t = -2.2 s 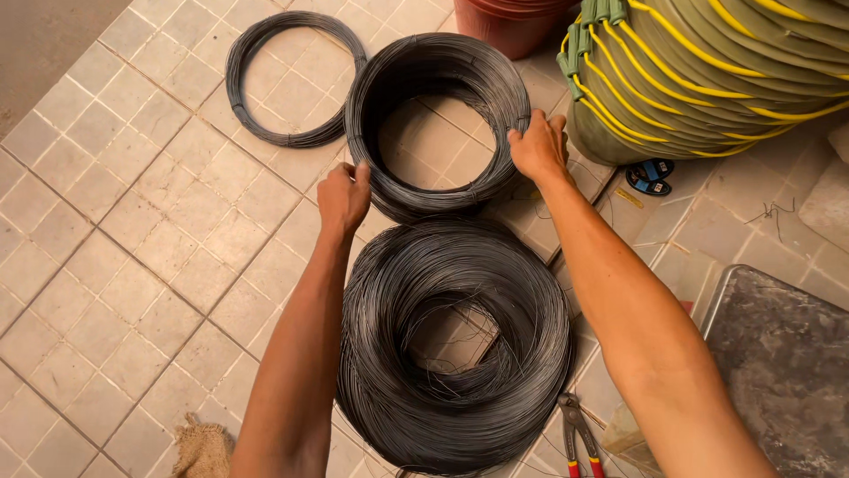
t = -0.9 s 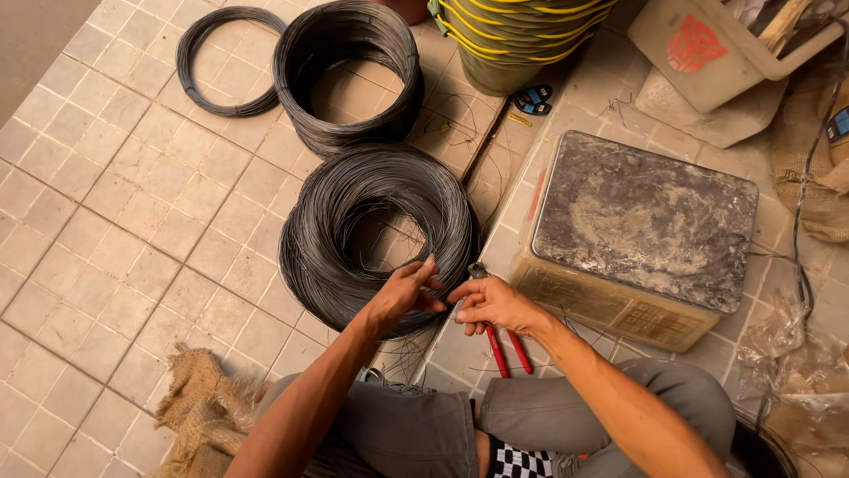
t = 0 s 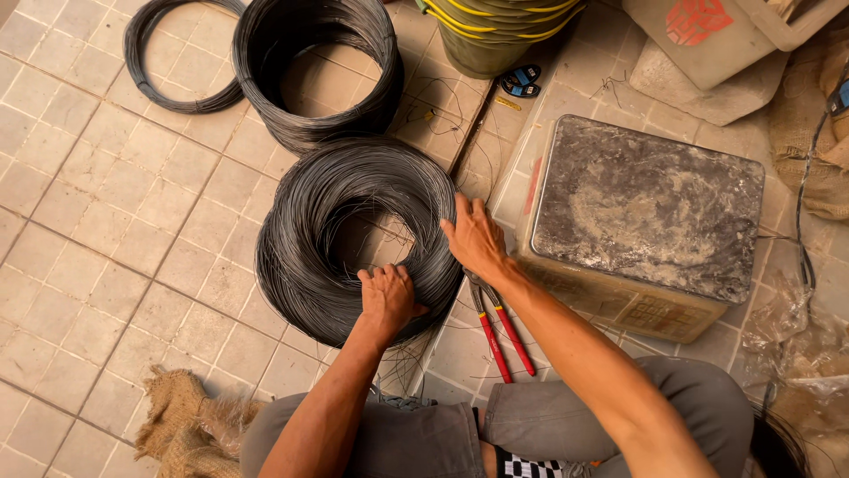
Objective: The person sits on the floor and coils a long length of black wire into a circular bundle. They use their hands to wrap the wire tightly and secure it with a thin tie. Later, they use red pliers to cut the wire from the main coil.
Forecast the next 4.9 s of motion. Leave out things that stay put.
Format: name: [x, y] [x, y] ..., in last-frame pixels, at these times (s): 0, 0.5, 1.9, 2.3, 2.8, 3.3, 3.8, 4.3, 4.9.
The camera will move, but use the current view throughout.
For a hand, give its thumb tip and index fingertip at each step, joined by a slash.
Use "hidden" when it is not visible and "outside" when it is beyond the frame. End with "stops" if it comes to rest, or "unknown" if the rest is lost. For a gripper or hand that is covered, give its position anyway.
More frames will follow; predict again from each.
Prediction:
loose bundle of black wire loops: hidden [332, 231] [343, 222] [343, 225] [363, 234] [365, 231] [360, 228] [372, 232] [371, 230]
left hand: [425, 313]/[399, 280] [439, 307]/[403, 283] [401, 244]/[393, 253] [407, 239]/[397, 247] [438, 265]/[414, 250] [435, 294]/[417, 286] [421, 279]/[398, 283] [454, 325]/[423, 300] [326, 225]/[273, 222]
right hand: [443, 221]/[456, 201] [443, 208]/[458, 204] [413, 305]/[400, 249] [412, 280]/[408, 255] [452, 240]/[449, 241] [460, 222]/[445, 212] [472, 216]/[489, 198] [438, 242]/[448, 232] [452, 249]/[460, 234]

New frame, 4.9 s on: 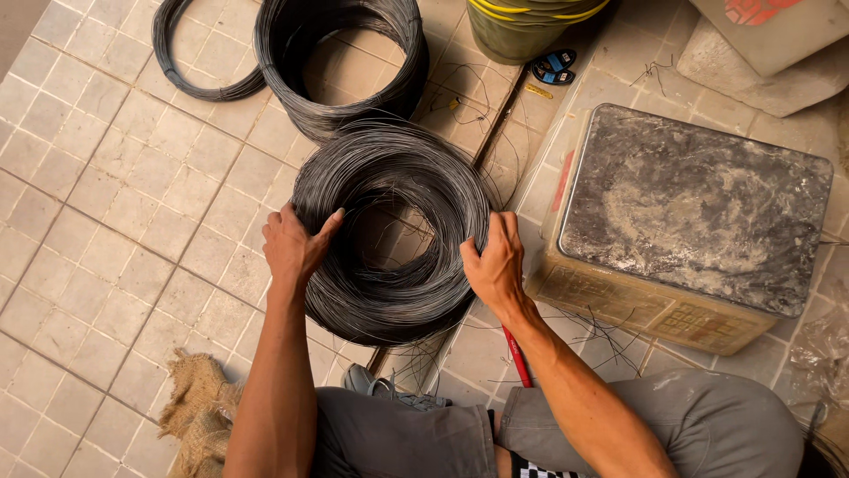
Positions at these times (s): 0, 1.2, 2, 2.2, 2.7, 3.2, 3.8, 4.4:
loose bundle of black wire loops: [391, 219] [385, 230] [375, 234] [383, 235] [398, 230] [398, 218] stops
left hand: [345, 214]/[293, 209] [295, 198]/[293, 218] [277, 212]/[260, 261] [292, 208]/[277, 249] [379, 242]/[315, 198] [461, 291]/[432, 318] [464, 297]/[450, 304] [460, 311]/[458, 293]
right hand: [475, 241]/[484, 226] [468, 229]/[486, 191] [472, 228]/[464, 214] [465, 246]/[456, 231] [488, 210]/[485, 240] [519, 194]/[496, 208] [478, 245]/[493, 227] [474, 233]/[480, 229]

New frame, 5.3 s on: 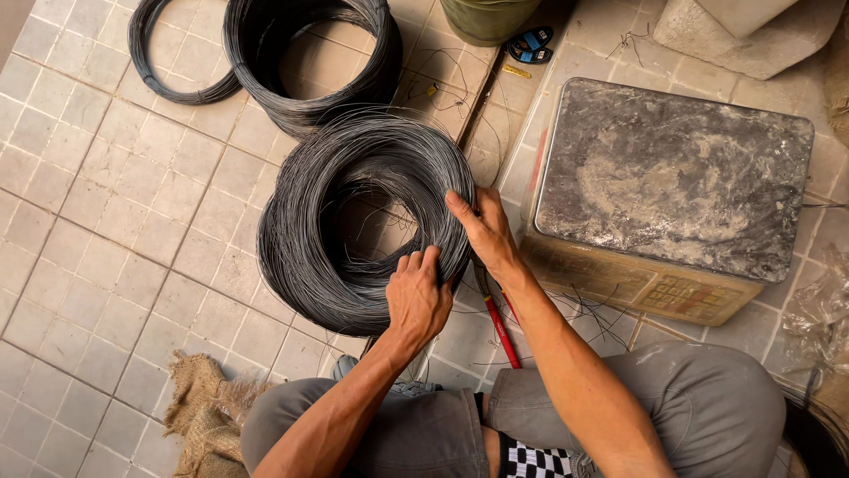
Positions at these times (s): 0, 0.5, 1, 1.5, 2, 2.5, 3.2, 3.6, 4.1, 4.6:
red-handled pliers: [499, 316] [499, 316] [499, 316] [499, 316] [499, 316] [499, 316] [499, 316] [490, 316] [503, 300] [521, 290]
loose bundle of black wire loops: [374, 210] [362, 195] [357, 204] [267, 159] [148, 180] [114, 194] [123, 172] [142, 167] [155, 154] [167, 152]
left hand: [450, 283]/[440, 261] [443, 252]/[401, 228] [435, 258]/[407, 274] [285, 245]/[294, 272] [169, 277]/[219, 317] [141, 319]/[195, 345] [174, 281]/[217, 314] [205, 263]/[244, 289] [216, 254]/[239, 278] [225, 245]/[247, 266]
right hand: [442, 197]/[444, 207] [436, 214]/[413, 191] [456, 196]/[445, 195] [456, 199]/[445, 197] [484, 204]/[473, 205] [462, 198]/[492, 168] [479, 316]/[503, 303] [474, 292]/[501, 295] [497, 272]/[497, 265] [515, 259]/[527, 286]

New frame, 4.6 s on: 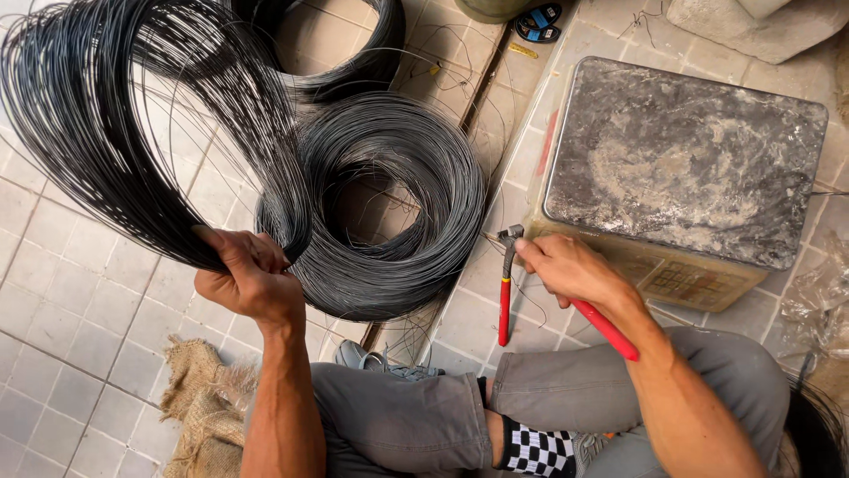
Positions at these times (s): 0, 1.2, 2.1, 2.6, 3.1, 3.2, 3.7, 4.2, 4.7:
red-handled pliers: [537, 281] [464, 259] [334, 311] [340, 307] [336, 306] [336, 303] [347, 307] [369, 305] [340, 303]
loose bundle of black wire loops: [157, 130] [132, 146] [145, 158] [150, 158] [156, 160] [156, 159] [159, 164] [147, 166] [148, 166]
left hand: [220, 231]/[245, 254] [165, 241]/[213, 277] [158, 240]/[203, 263] [166, 242]/[209, 266] [178, 239]/[218, 270] [182, 240]/[219, 269] [210, 239]/[249, 262] [161, 230]/[216, 256] [160, 224]/[205, 248]
right hand: [520, 247]/[531, 275] [479, 224]/[467, 234] [335, 316]/[310, 299] [332, 304]/[325, 294] [330, 306]/[316, 296] [328, 303]/[319, 293] [318, 301]/[323, 303] [354, 304]/[349, 281] [361, 305]/[330, 266]

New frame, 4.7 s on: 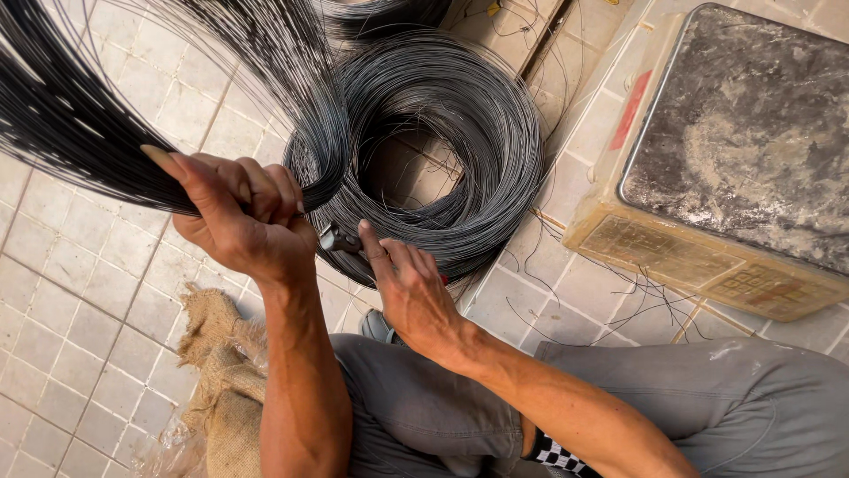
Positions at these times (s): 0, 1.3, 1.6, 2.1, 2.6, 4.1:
red-handled pliers: [387, 275] [404, 185] [385, 185] [367, 165] [363, 173] [378, 205]
loose bundle of black wire loops: [166, 86] [181, 110] [178, 124] [194, 127] [191, 123] [185, 129]
left hand: [181, 164]/[234, 198] [53, 226]/[137, 237] [54, 238]/[129, 245] [66, 285]/[100, 284] [50, 274]/[97, 282] [31, 235]/[111, 242]
right hand: [395, 271]/[366, 226] [398, 186]/[391, 171] [366, 173]/[367, 143] [345, 153]/[353, 126] [351, 157]/[352, 163] [344, 197]/[334, 158]

